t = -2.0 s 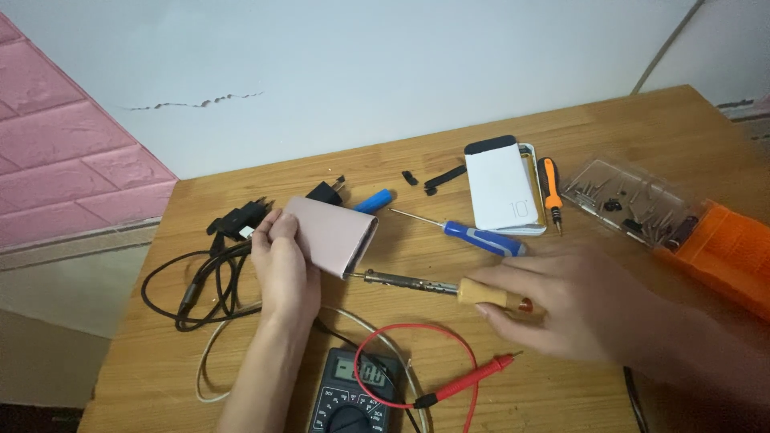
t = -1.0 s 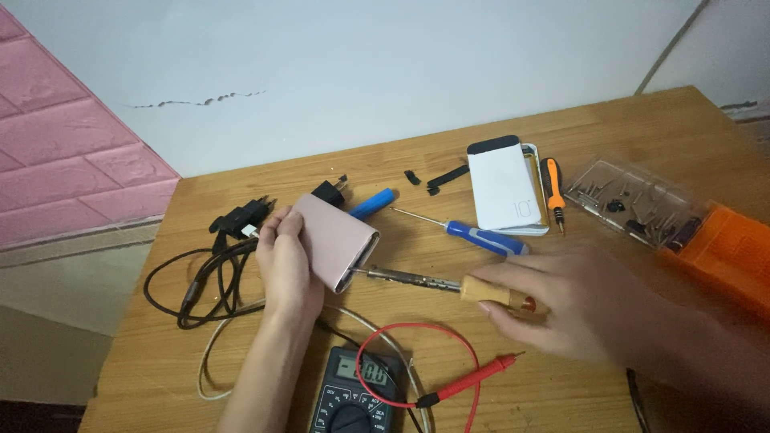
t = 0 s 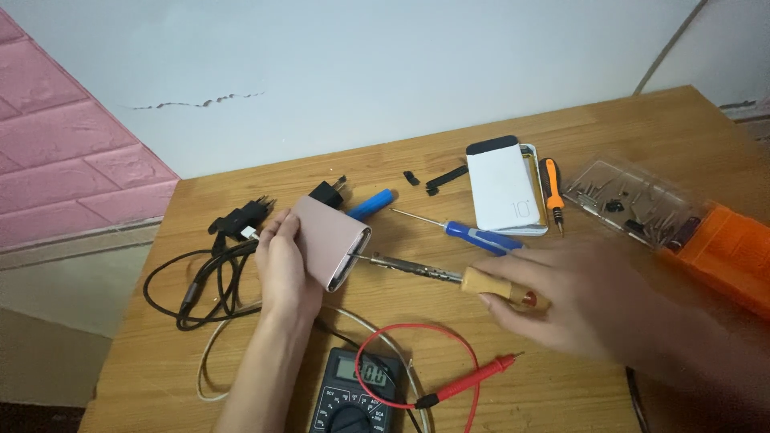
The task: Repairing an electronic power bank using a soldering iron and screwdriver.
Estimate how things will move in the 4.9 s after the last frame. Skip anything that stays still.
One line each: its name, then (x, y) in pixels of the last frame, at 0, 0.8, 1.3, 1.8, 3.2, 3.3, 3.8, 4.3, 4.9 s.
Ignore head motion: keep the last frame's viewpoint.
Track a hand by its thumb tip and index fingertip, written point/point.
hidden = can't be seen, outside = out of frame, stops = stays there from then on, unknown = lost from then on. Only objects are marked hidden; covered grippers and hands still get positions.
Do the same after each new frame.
soldering iron with wooden handle: (460, 279) (461, 274) (461, 268) (467, 258) (462, 281) (463, 281) (461, 287) (471, 258) (464, 281)
left hand: (291, 218)/(295, 212) (292, 219)/(287, 210) (286, 218)/(280, 209) (287, 219)/(280, 209) (284, 220)/(275, 209) (285, 220)/(274, 208) (283, 220)/(274, 208) (282, 219)/(271, 208) (280, 216)/(266, 209)
right hand: (496, 300)/(475, 266) (497, 296)/(480, 260) (499, 297)/(481, 258) (499, 284)/(484, 255) (498, 303)/(474, 270) (499, 305)/(480, 273) (498, 304)/(474, 273) (503, 286)/(491, 261) (491, 306)/(483, 284)

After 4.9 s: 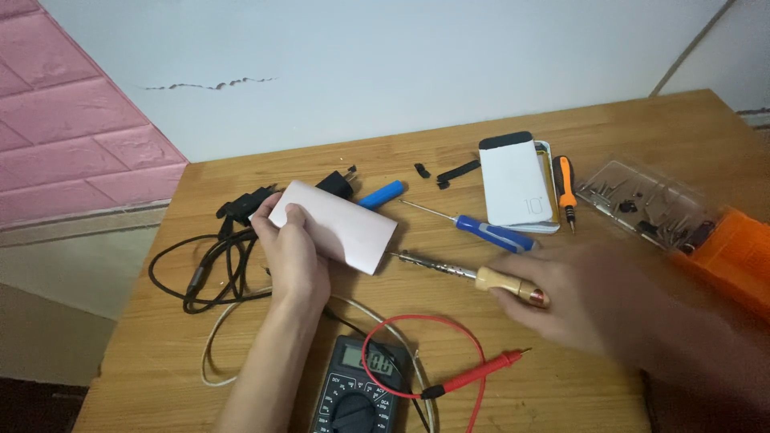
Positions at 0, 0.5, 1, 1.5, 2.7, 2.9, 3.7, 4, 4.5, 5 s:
soldering iron with wooden handle: (473, 275) (477, 272) (481, 263) (476, 271) (481, 261) (480, 261) (480, 262) (475, 276) (472, 278) (480, 261)
right hand: (499, 300)/(491, 279) (511, 294)/(493, 262) (514, 288)/(501, 259) (502, 297)/(496, 274) (511, 288)/(500, 258) (514, 287)/(503, 258) (513, 288)/(500, 259) (509, 298)/(491, 271) (504, 300)/(484, 268) (512, 287)/(499, 258)

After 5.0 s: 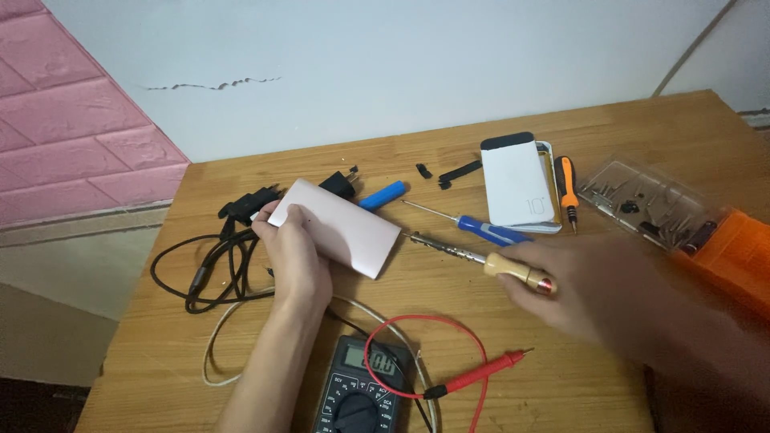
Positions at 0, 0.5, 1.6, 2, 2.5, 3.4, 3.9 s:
soldering iron with wooden handle: (482, 260) (482, 261) (478, 275) (474, 282) (480, 266) (482, 262) (477, 279)
right hand: (514, 287)/(501, 257) (514, 287)/(501, 259) (511, 294)/(490, 266) (503, 303)/(486, 271) (516, 293)/(502, 263) (514, 293)/(501, 268) (505, 296)/(493, 277)

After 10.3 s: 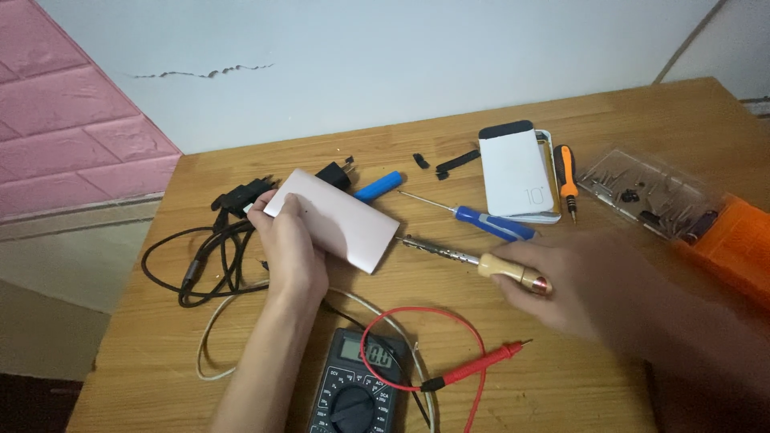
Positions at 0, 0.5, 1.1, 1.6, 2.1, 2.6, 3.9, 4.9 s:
soldering iron with wooden handle: (476, 261) (476, 261) (477, 260) (475, 260) (474, 262) (474, 263) (471, 271) (469, 282)
right hand: (510, 286)/(495, 257) (509, 285)/(492, 253) (509, 287)/(492, 257) (509, 283)/(492, 251) (506, 284)/(490, 253) (508, 287)/(491, 261) (505, 295)/(485, 264) (503, 301)/(480, 275)

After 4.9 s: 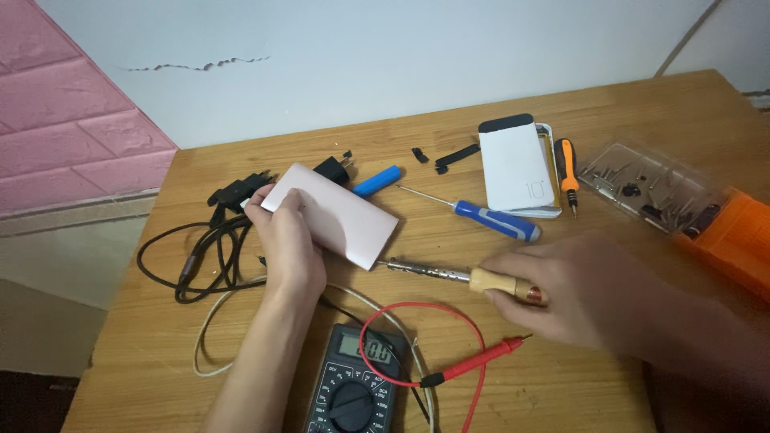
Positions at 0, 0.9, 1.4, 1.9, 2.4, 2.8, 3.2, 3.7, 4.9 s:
soldering iron with wooden handle: (467, 278) (470, 270) (473, 264) (477, 255) (480, 248) (479, 249) (479, 252) (478, 255) (475, 261)
right hand: (501, 297)/(478, 271) (506, 293)/(482, 265) (508, 289)/(490, 262) (510, 280)/(496, 249) (513, 277)/(504, 246) (513, 278)/(506, 251) (504, 282)/(497, 253) (507, 277)/(493, 252) (510, 286)/(490, 254)

